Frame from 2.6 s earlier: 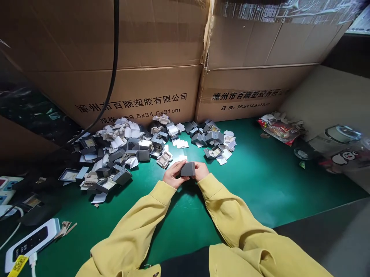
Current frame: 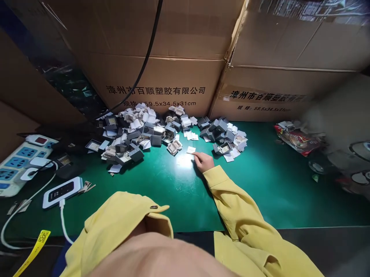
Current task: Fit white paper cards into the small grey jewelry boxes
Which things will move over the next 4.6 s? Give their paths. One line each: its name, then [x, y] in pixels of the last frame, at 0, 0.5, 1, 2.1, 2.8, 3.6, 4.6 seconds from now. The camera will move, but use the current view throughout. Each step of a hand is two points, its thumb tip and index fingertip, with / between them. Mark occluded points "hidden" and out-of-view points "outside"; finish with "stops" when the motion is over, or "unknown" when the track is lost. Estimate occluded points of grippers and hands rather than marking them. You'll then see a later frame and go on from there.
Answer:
grey jewelry box: [156, 139] [156, 139] [156, 139] [160, 139] [178, 145] [173, 145] [179, 145]
right hand: [195, 157]/[191, 154] [193, 156]/[190, 154] [194, 152]/[191, 150] [185, 154]/[183, 152] [192, 148]/[190, 147] [184, 137]/[184, 137] [191, 136]/[191, 137]

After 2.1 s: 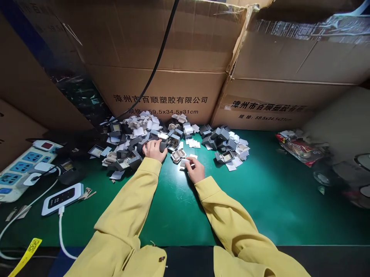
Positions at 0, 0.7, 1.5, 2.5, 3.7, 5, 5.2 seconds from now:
grey jewelry box: [162, 146] [181, 153] [176, 152] [181, 152] [190, 161] stops
white paper card: hidden hidden [187, 142] [189, 143] [190, 161] hidden hidden
left hand: [166, 149]/[162, 141] [175, 156]/[180, 155] [171, 156]/[179, 155] [177, 157]/[180, 156] [186, 163]/[189, 162] stops
right hand: [187, 162]/[186, 160] [195, 157]/[192, 155] [187, 145]/[186, 145] [194, 145]/[194, 146] [194, 158]/[191, 157] [188, 159]/[190, 160] [187, 160]/[190, 161]

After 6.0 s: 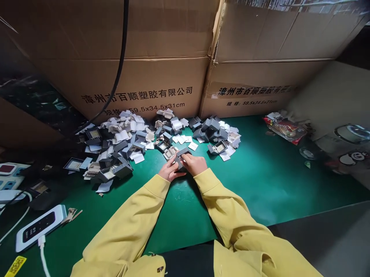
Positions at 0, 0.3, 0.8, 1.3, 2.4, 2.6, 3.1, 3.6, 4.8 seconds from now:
grey jewelry box: [182, 158] [183, 160] [175, 155] [172, 153] [178, 159] [179, 160] [180, 160] [181, 161] [152, 152]
white paper card: hidden hidden [184, 154] [189, 153] [181, 157] [181, 157] [182, 156] [182, 156] [153, 145]
white paper card: hidden hidden hidden [171, 156] [177, 162] [177, 162] [178, 163] [179, 163] [151, 153]
left hand: [179, 163]/[178, 152] [181, 164]/[179, 152] [172, 159]/[171, 148] [167, 158]/[170, 151] [174, 162]/[176, 154] [175, 162]/[176, 154] [175, 162]/[176, 156] [176, 164]/[176, 157] [146, 155]/[154, 153]
right hand: [181, 160]/[182, 159] [182, 159]/[184, 159] [189, 154]/[186, 151] [187, 156]/[189, 153] [185, 157]/[180, 155] [184, 156]/[180, 155] [185, 154]/[183, 152] [187, 154]/[186, 150] [175, 153]/[175, 148]

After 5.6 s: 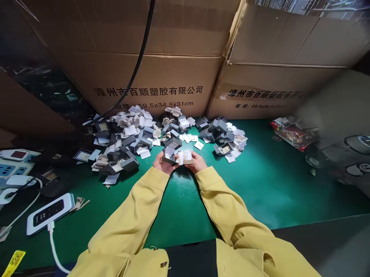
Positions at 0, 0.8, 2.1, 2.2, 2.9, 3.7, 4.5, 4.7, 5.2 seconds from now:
grey jewelry box: [171, 151] [169, 149] [172, 149] [172, 150] [173, 150] [179, 152] [181, 154] [180, 153] [178, 152]
left hand: [163, 152]/[171, 152] [161, 150]/[168, 149] [164, 152]/[171, 150] [163, 152]/[171, 150] [165, 153]/[172, 149] [182, 162]/[175, 146] [184, 163]/[176, 147] [183, 163]/[176, 147] [180, 159]/[174, 147]

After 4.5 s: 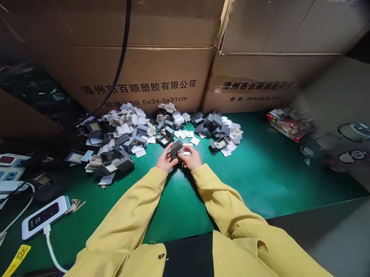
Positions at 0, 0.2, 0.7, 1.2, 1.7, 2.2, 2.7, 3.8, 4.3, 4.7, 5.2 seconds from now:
folded white box insert: [184, 155] [183, 155] [175, 153] [173, 152] [177, 152] [178, 155] [180, 157] hidden hidden hidden [175, 159]
left hand: [178, 159]/[171, 143] [178, 159]/[171, 143] [175, 156]/[169, 144] [171, 154]/[173, 147] [174, 156]/[172, 144] [177, 158]/[173, 146] [179, 159]/[176, 148] [177, 158]/[177, 149] [177, 158]/[175, 148] [176, 157]/[175, 148] [171, 152]/[174, 148]
right hand: [178, 154]/[181, 147] [177, 156]/[179, 149] [177, 157]/[175, 152] [177, 158]/[173, 155] [178, 154]/[180, 147] [179, 155]/[178, 153] [180, 157]/[178, 154] [178, 156]/[176, 156] [177, 155]/[176, 155] [176, 158]/[172, 154] [184, 151]/[180, 150]

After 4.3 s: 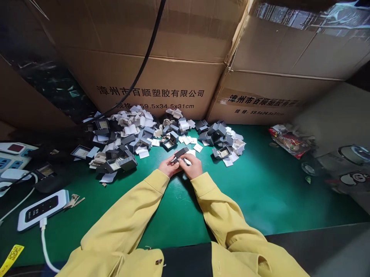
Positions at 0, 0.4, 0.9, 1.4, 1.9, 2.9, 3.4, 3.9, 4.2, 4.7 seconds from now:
grey jewelry box: [180, 156] [178, 156] [176, 159] [178, 159] [183, 159] [184, 155] [186, 157] [179, 157] [180, 158] [186, 162]
left hand: [180, 163]/[178, 152] [179, 162]/[179, 153] [174, 156]/[178, 153] [177, 159]/[178, 151] [181, 161]/[181, 152] [180, 162]/[179, 151] [180, 165]/[181, 154] [172, 155]/[181, 156] [175, 158]/[180, 156] [178, 160]/[185, 162]
right hand: [180, 160]/[179, 159] [179, 162]/[175, 158] [188, 156]/[183, 155] [184, 159]/[183, 158] [187, 160]/[187, 159] [179, 162]/[181, 154] [180, 165]/[181, 157] [189, 155]/[184, 159] [186, 158]/[184, 166] [184, 161]/[186, 156]

